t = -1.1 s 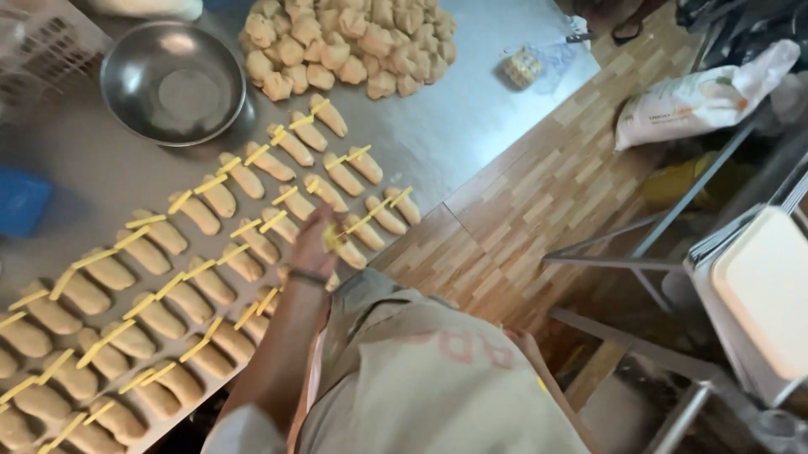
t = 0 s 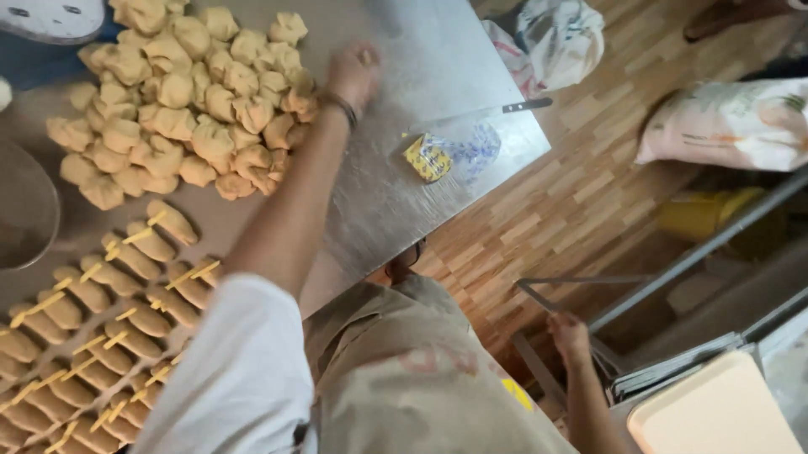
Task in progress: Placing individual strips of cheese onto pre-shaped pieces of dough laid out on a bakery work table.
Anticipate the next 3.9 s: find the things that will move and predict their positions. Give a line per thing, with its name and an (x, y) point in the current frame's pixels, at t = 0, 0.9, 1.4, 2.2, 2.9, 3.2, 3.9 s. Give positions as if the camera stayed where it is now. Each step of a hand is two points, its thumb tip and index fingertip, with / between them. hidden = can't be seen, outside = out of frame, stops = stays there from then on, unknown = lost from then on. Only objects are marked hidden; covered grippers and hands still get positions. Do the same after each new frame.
bunch of cheese strips: hidden hidden (327, 54) outside outside outside hidden
wrapped cheese block: (428, 158) (369, 87) outside outside outside hidden hidden
clear plastic wrapper: (475, 151) (420, 119) outside outside outside hidden hidden
black-handled knife: (508, 108) (470, 124) outside (372, 3) stops
left hand: (369, 68)/(373, 59) (395, 113)/(387, 75) (317, 14)/(314, 11) (405, 148)/(390, 119) (341, 261)/(321, 237) (356, 271)/(337, 243) (311, 384)/(310, 381)
right hand: (547, 314)/(547, 310) (486, 133)/(479, 113) (421, 42)/(414, 27) outside/(596, 54) (641, 408)/(602, 299) (422, 211)/(442, 172) (494, 278)/(497, 256)

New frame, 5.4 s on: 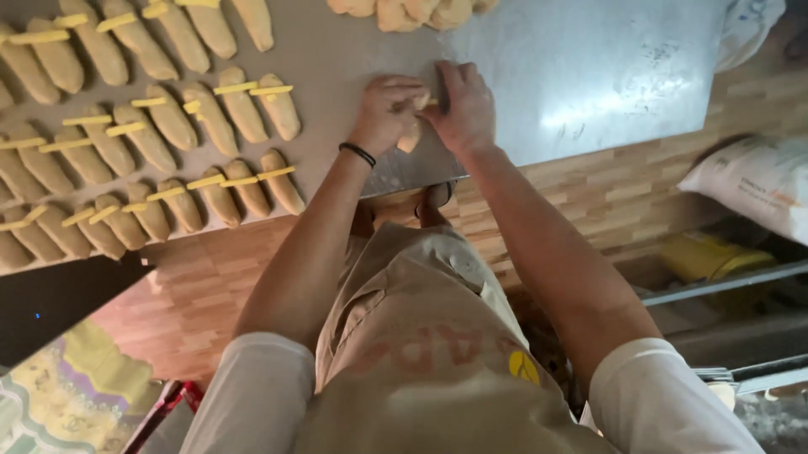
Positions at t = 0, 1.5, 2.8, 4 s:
dough piece with cheese strip: (414, 122) (411, 134) (406, 148) (408, 157)
left hand: (410, 102)/(426, 92) (405, 144)/(407, 95) (398, 164)/(408, 126) (400, 177)/(414, 134)
right hand: (427, 111)/(439, 67) (417, 141)/(419, 117) (405, 159)/(420, 135) (408, 173)/(412, 147)

